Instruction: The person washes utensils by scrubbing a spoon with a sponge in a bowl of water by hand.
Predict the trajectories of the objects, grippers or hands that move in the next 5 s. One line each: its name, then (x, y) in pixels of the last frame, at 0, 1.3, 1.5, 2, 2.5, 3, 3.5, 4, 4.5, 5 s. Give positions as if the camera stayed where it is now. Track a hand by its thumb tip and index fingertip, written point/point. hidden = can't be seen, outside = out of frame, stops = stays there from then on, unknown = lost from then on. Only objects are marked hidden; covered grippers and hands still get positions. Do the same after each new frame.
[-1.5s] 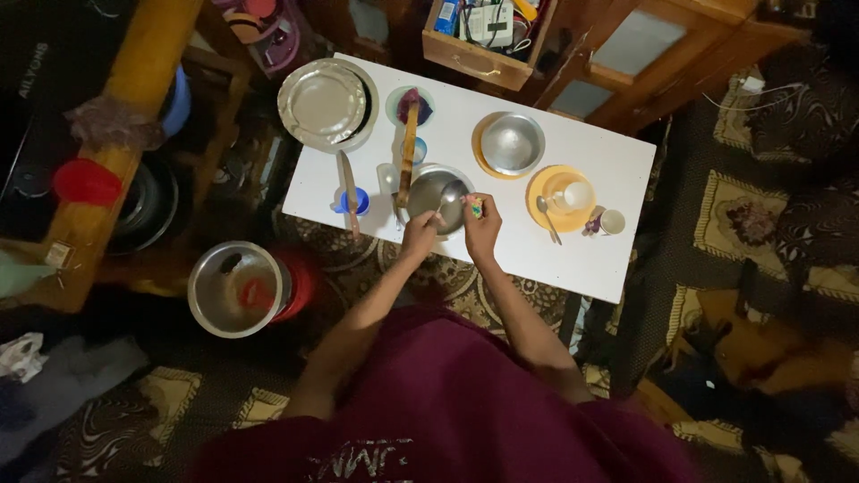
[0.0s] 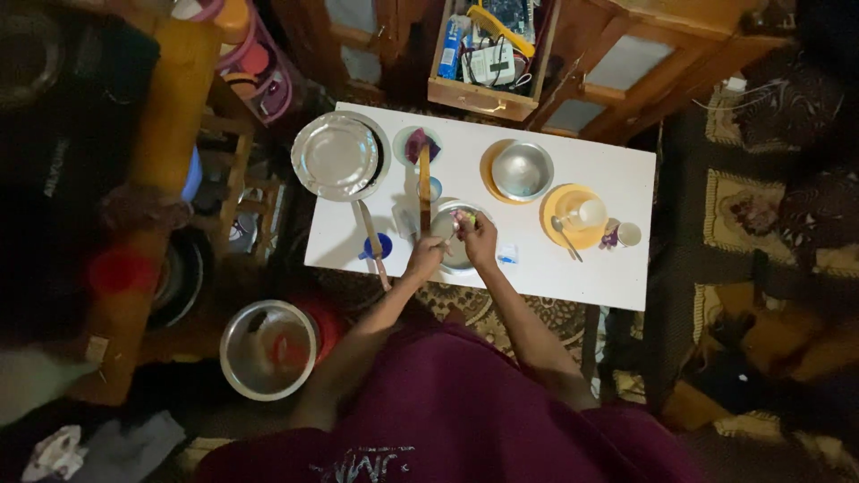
metal spoon: (454, 231) (455, 240) (458, 235) (465, 236) (470, 233) (476, 232) (465, 236) (458, 233) (430, 228) (443, 247)
pink and green sponge: (466, 219) (468, 228) (463, 240) (469, 231) (480, 243) (497, 259) (474, 255) (466, 248) (462, 250) (455, 230)
left hand: (447, 243)/(448, 254) (452, 244)/(453, 258) (456, 243)/(459, 259) (462, 223)/(453, 217) (451, 211)/(451, 210) (452, 218)/(457, 212) (463, 227)/(475, 225) (453, 216)/(464, 216) (424, 211)/(435, 210) (440, 223)/(451, 235)
right hand: (460, 214)/(458, 219) (464, 221)/(458, 232) (462, 226)/(457, 232) (469, 229)/(464, 236) (477, 238)/(467, 238) (496, 238)/(488, 247) (473, 246)/(467, 255) (464, 240)/(460, 250) (457, 244)/(453, 252) (446, 229)/(455, 216)

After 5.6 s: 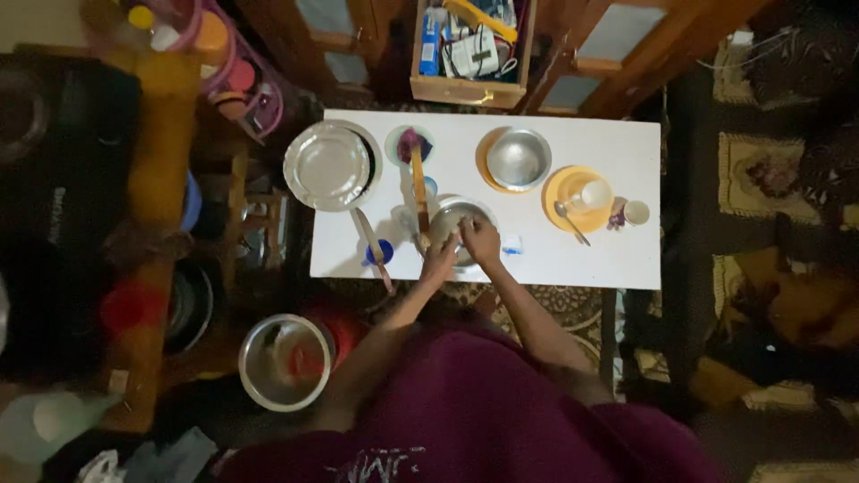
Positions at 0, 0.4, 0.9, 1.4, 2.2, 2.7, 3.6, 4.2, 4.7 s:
metal spoon: (456, 239) (468, 238) (479, 230) (489, 238) (476, 234) (456, 237) (453, 238) (460, 239) (476, 249)
pink and green sponge: (468, 225) (476, 237) (487, 216) (499, 218) (485, 222) (469, 236) (464, 226) (464, 232) (471, 241)
left hand: (453, 232)/(455, 249) (468, 237)/(462, 260) (478, 234)/(474, 230) (484, 242)/(485, 235) (471, 242)/(475, 233) (449, 237)/(448, 230) (446, 246)/(450, 234) (456, 240)/(455, 231) (451, 202)/(456, 200)
right hand: (463, 218)/(464, 225) (480, 217)/(479, 239) (483, 213)/(486, 220) (496, 203)/(501, 223) (481, 214)/(484, 227) (479, 225)/(466, 242) (460, 221)/(465, 224) (460, 228)/(459, 226) (466, 239)/(461, 243)

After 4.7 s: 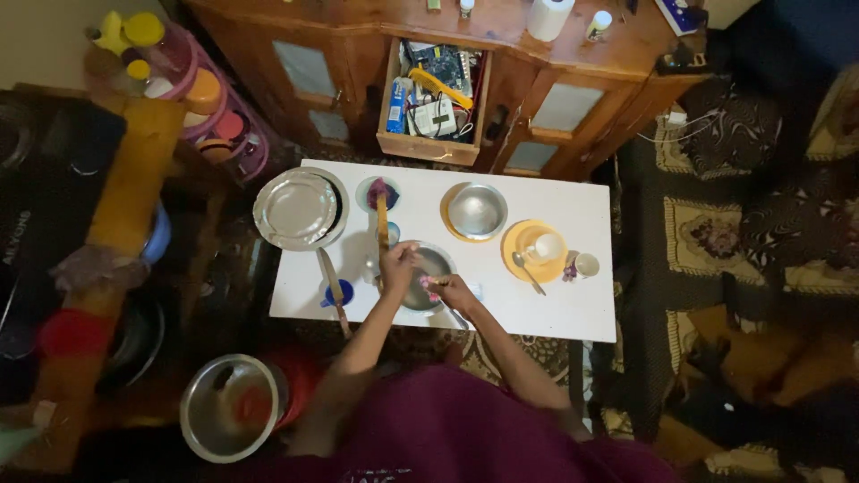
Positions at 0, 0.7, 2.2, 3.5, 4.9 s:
metal spoon: (436, 294) (449, 286) (413, 271) (447, 266) (447, 269)
pink and green sponge: (432, 286) (449, 282) (441, 286) (469, 270) (465, 261)
left hand: (414, 248)/(418, 246) (430, 256)/(428, 257) (388, 270)/(390, 266) (428, 279)/(431, 277) (435, 284)/(433, 283)
right hand: (427, 284)/(423, 287) (445, 278)/(443, 286) (450, 272)/(441, 272) (475, 253)/(468, 252) (455, 258)/(464, 258)

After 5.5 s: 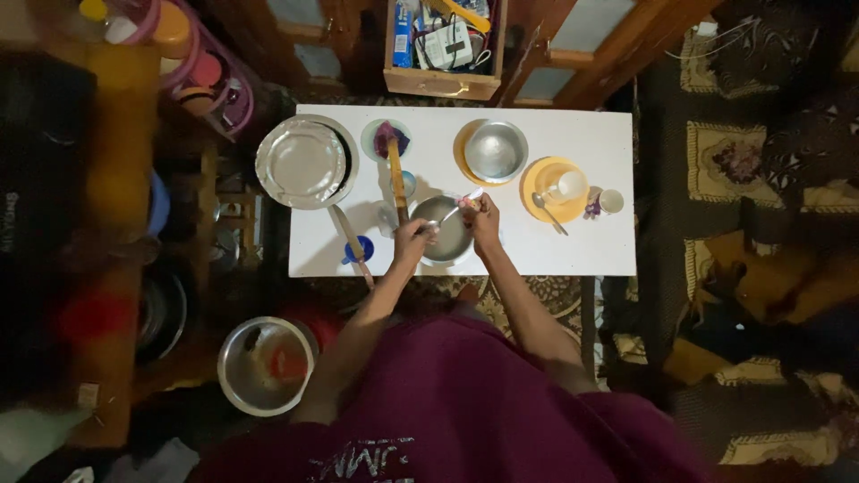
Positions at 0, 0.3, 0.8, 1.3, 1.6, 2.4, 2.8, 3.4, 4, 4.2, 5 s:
metal spoon: (451, 213) (452, 208) (453, 208) (445, 214) (436, 216) (443, 215) (438, 229) (442, 240) (426, 236) (434, 236) (452, 223)
pink and green sponge: (468, 205) (457, 213) (449, 221) (472, 220) (470, 236) (457, 218) (446, 222) (459, 221) (435, 222) (441, 227) (461, 208)
left hand: (436, 230)/(435, 228) (433, 226)/(433, 220) (430, 226)/(433, 221) (423, 223)/(427, 220) (413, 206)/(410, 198) (439, 212)/(453, 220) (429, 217)/(444, 246) (430, 240)/(425, 259) (421, 242)/(425, 252) (429, 240)/(433, 250) (452, 227)/(451, 230)
right hand: (462, 201)/(467, 202) (450, 208)/(453, 211) (445, 210)/(443, 215) (477, 204)/(471, 208) (469, 226)/(465, 229) (448, 220)/(448, 217) (441, 215)/(450, 212) (463, 212)/(451, 209) (437, 219)/(433, 211) (434, 223)/(434, 208) (460, 207)/(457, 203)

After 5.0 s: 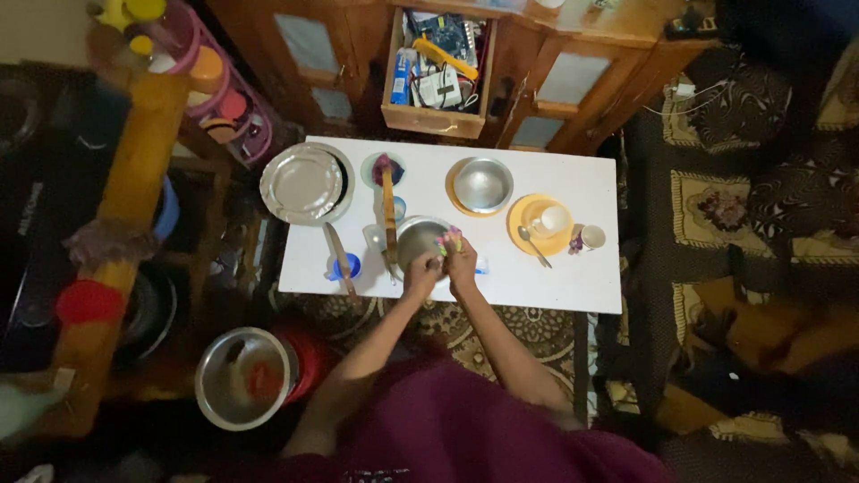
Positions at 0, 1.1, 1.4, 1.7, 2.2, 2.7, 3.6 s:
metal spoon: (440, 256) (441, 236) (432, 250) (426, 267) (399, 276) (378, 277) (382, 263)
pink and green sponge: (448, 241) (441, 246) (438, 255) (431, 274) (421, 286) (401, 302) (395, 284)
left hand: (439, 259)/(439, 262) (430, 246)/(419, 243) (433, 245)/(427, 241) (417, 250)/(416, 249) (372, 264)/(371, 263) (382, 274)/(381, 273) (363, 274)/(358, 284)
right hand: (447, 240)/(445, 237) (436, 250)/(432, 258) (433, 260)/(428, 254) (428, 278)/(423, 275) (418, 287)/(416, 294) (400, 303)/(397, 308) (386, 285)/(387, 289)

